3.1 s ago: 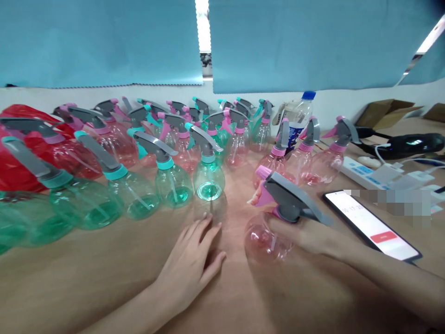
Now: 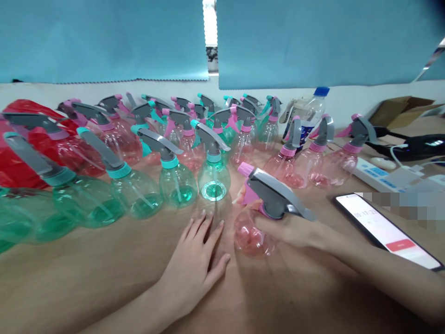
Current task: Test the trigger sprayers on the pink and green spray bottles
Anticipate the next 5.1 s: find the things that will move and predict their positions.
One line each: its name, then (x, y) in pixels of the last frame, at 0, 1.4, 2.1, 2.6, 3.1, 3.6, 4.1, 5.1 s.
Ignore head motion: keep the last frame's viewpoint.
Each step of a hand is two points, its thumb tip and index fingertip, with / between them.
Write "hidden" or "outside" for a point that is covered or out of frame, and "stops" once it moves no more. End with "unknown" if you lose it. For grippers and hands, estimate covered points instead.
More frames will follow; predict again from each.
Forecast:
right hand: (254, 212)/(246, 207) (254, 213)/(227, 177) (251, 213)/(226, 184) (253, 210)/(238, 196) (254, 212)/(252, 211) (252, 216)/(225, 178) (248, 214)/(226, 174) (252, 213)/(228, 180)

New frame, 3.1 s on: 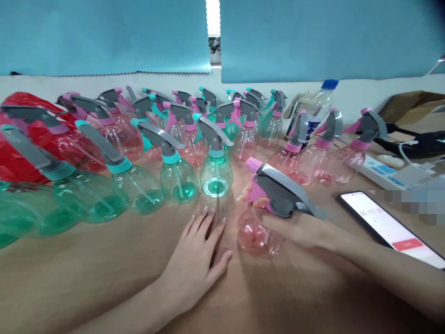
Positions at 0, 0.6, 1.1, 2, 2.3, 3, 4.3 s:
right hand: (258, 209)/(255, 208) (255, 213)/(227, 174) (251, 211)/(229, 169) (255, 210)/(231, 176) (256, 211)/(236, 180) (255, 208)/(239, 199) (256, 213)/(227, 170)

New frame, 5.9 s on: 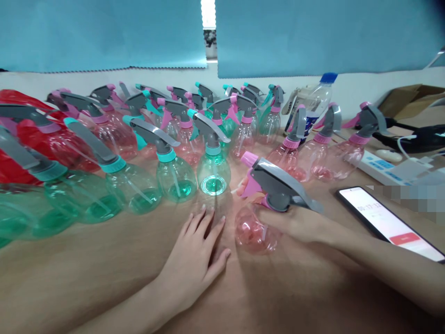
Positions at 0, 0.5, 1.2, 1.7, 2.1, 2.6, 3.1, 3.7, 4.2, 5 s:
pink spray bottle: (263, 214) (264, 216) (263, 215) (270, 216) (273, 212) (269, 177) (251, 160) stops
pink spray bottle: (289, 151) (289, 151) (289, 151) (289, 151) (289, 151) (289, 151) (289, 151) (289, 151) (289, 151) (308, 190)
left hand: (226, 250)/(225, 221) (226, 250)/(224, 222) (227, 247)/(224, 219) (227, 246)/(223, 218) (226, 245)/(221, 218) (226, 245)/(221, 219) (223, 246)/(221, 221) (223, 247)/(221, 221) (241, 234)/(248, 226) (275, 233)/(268, 200)
right hand: (255, 205)/(252, 202) (255, 206)/(239, 199) (250, 210)/(230, 177) (242, 212)/(252, 158) (265, 241)/(273, 194) (261, 196)/(269, 169) (248, 174)/(255, 147) (257, 173)/(264, 145) (292, 156)/(302, 143) (300, 199)/(297, 173)

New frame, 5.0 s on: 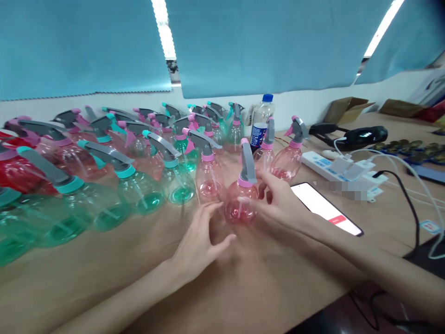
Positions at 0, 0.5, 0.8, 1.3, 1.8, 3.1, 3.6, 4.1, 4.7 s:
pink spray bottle: (244, 193) (249, 215) (258, 217) (253, 218) (248, 210) (243, 207) (246, 209) stops
left hand: (231, 234)/(224, 205) (262, 247)/(239, 198) (264, 253)/(246, 205) (238, 249)/(237, 217) (217, 255)/(222, 231) stops
right hand: (242, 201)/(243, 179) (242, 219)/(242, 173) (248, 200)/(250, 197) (248, 209)/(239, 199) (239, 195)/(228, 172) (245, 200)/(237, 194) (246, 198)/(259, 201) (246, 201)/(232, 180) (244, 200)/(235, 180)

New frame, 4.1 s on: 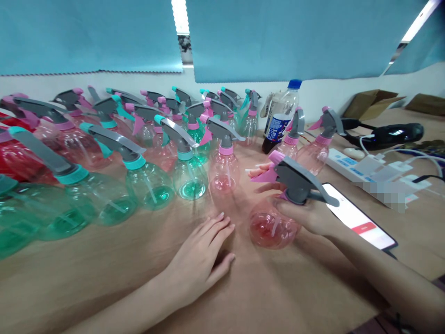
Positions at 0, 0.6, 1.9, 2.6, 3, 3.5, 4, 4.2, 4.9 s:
pink spray bottle: (281, 212) (281, 211) (282, 211) (282, 215) (280, 221) stops
right hand: (274, 202)/(258, 177) (271, 200)/(259, 176) (274, 202)/(266, 191) (277, 201)/(275, 199) (269, 207)/(270, 210) (264, 208)/(259, 208) (265, 207)/(263, 207) (265, 209)/(267, 211) (267, 209)/(268, 213)

